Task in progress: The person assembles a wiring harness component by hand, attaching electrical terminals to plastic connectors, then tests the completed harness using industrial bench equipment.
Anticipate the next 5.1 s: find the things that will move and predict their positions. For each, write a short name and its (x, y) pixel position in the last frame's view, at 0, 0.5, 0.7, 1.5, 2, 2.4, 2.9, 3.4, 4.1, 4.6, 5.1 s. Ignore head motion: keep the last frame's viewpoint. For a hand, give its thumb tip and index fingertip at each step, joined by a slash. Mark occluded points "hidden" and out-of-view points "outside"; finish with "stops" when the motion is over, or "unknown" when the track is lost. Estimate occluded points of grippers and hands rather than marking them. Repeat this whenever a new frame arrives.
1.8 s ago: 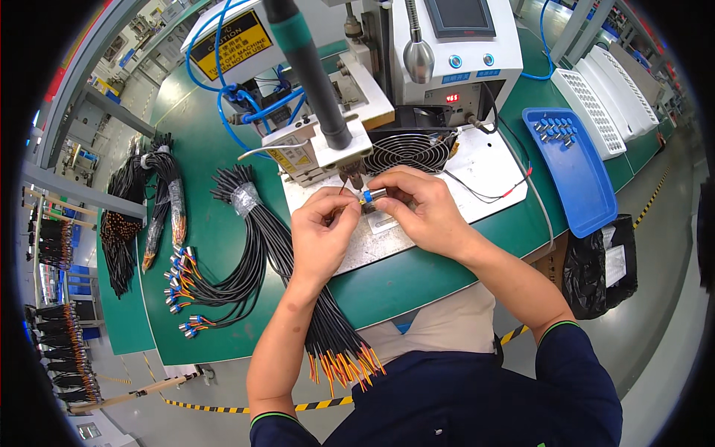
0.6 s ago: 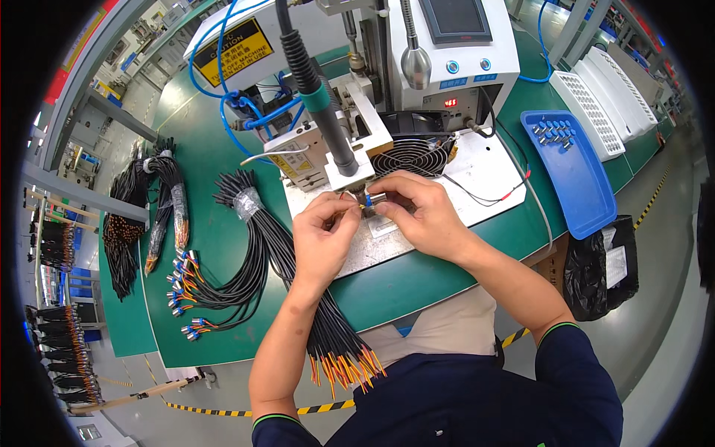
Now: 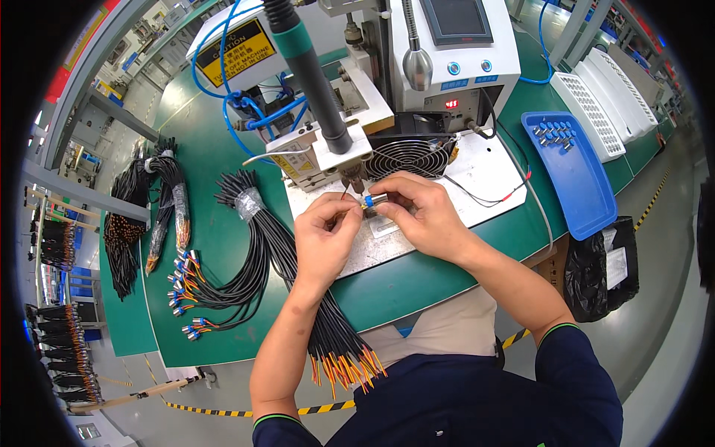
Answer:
left hand: (355, 212)/(356, 209) (355, 213)/(356, 209) (343, 202)/(343, 199) (347, 215)/(347, 212) (351, 217)/(350, 209) (347, 207)/(352, 207) (351, 211)/(355, 214) stops

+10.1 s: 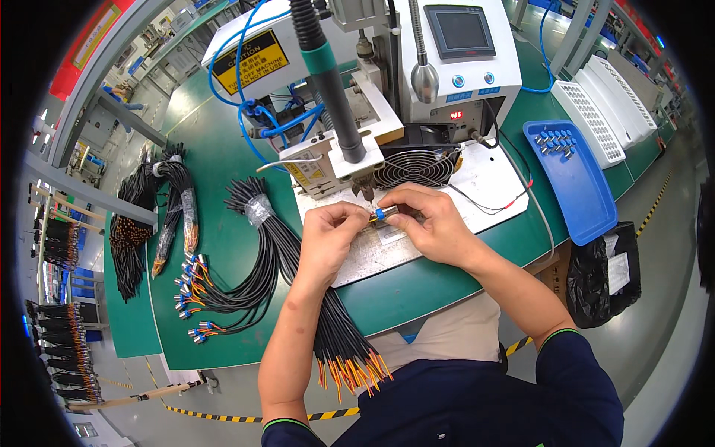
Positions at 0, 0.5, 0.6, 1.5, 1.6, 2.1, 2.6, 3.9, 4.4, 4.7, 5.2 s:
blue and silver connector: (384, 212) (385, 213) (385, 213) (391, 248) (347, 259) hidden hidden hidden hidden hidden hidden
black cable with colored wire ends: (370, 220) (371, 220) (371, 220) (363, 254) (324, 259) hidden hidden hidden hidden hidden hidden
blue and silver connector: hidden hidden hidden hidden hidden hidden hidden (557, 155) (420, 242) (403, 244) (397, 223)
black cable with colored wire ends: hidden hidden hidden hidden hidden hidden hidden (356, 262) (356, 255) (348, 260) (340, 237)
left hand: (364, 214)/(368, 216) (363, 214)/(368, 216) (363, 214)/(368, 216) (357, 258)/(357, 268) (314, 262)/(318, 272) (255, 301)/(256, 305) (293, 290)/(290, 292) (353, 271)/(359, 268) (348, 254)/(358, 260) (341, 250)/(352, 254) (349, 233)/(354, 241)
right hand: (390, 222)/(381, 208) (390, 221)/(382, 207) (390, 221)/(383, 207) (399, 260)/(392, 235) (402, 275)/(396, 246) (408, 297)/(411, 291) (408, 307)/(407, 294) (550, 160)/(557, 159) (416, 255)/(418, 239) (394, 259)/(398, 243) (392, 238)/(390, 222)

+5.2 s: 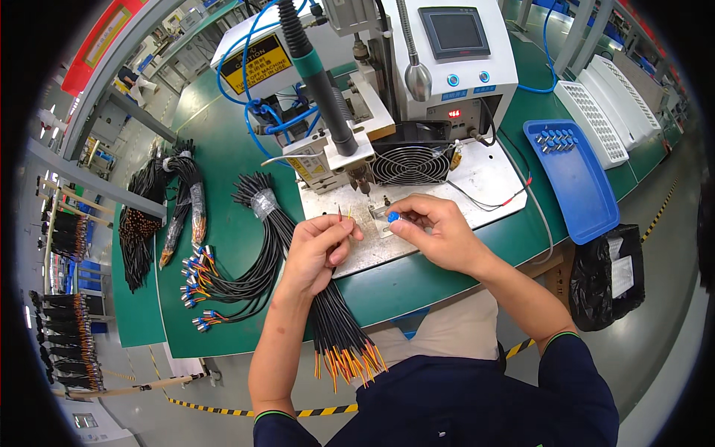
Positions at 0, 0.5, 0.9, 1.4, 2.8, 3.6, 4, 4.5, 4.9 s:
blue and silver connector: (394, 217) (390, 205) (386, 200) stops
black cable with colored wire ends: (340, 229) (348, 222) (343, 213) (347, 211) (347, 211) (347, 210) (346, 211) (346, 210) (342, 221)
left hand: (348, 226)/(353, 234) (354, 218)/(360, 222) (359, 214)/(363, 213) (363, 216)/(366, 213) (364, 215)/(366, 212) (364, 215)/(366, 212) (365, 213)/(366, 213) (360, 211)/(362, 210) (336, 200)/(343, 200)
right hand: (390, 231)/(389, 216) (390, 208)/(383, 199) stops

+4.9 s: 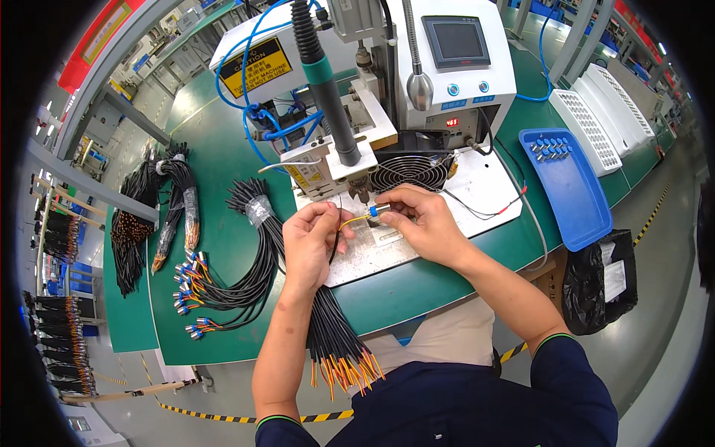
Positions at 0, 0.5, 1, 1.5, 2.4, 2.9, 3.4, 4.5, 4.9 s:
black cable with colored wire ends: (338, 229) (356, 225) (358, 223) (356, 220) (357, 221) (357, 220) (356, 221) (361, 225) (365, 224)
left hand: (332, 208)/(339, 208) (350, 219)/(355, 221) (358, 222)/(360, 223) (359, 222)/(361, 224) (361, 220)/(360, 222) (361, 221)/(361, 223) (361, 221)/(361, 223) (351, 220)/(359, 220) (361, 222)/(365, 222)

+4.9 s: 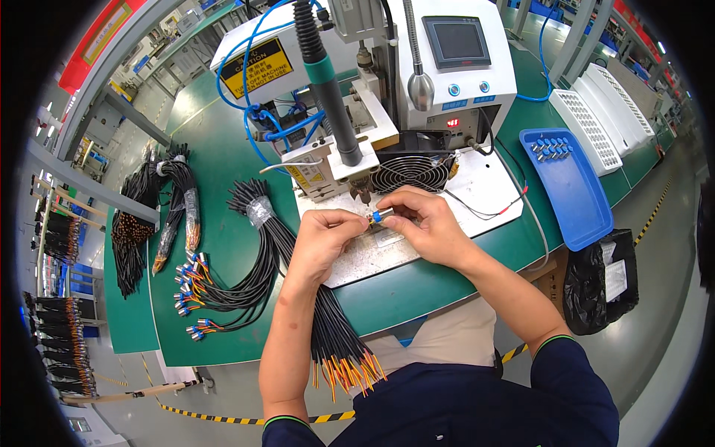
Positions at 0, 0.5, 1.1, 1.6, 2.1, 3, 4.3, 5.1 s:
black cable with colored wire ends: (366, 225) (367, 224) (368, 223) (367, 224) (367, 223) (367, 224) (225, 305) hidden
left hand: (363, 223)/(366, 223) (362, 222)/(366, 221) (362, 221)/(366, 220) (363, 222)/(367, 221) (363, 222)/(366, 220) (362, 222)/(366, 221) (203, 290)/(206, 288) (304, 310)/(296, 299)

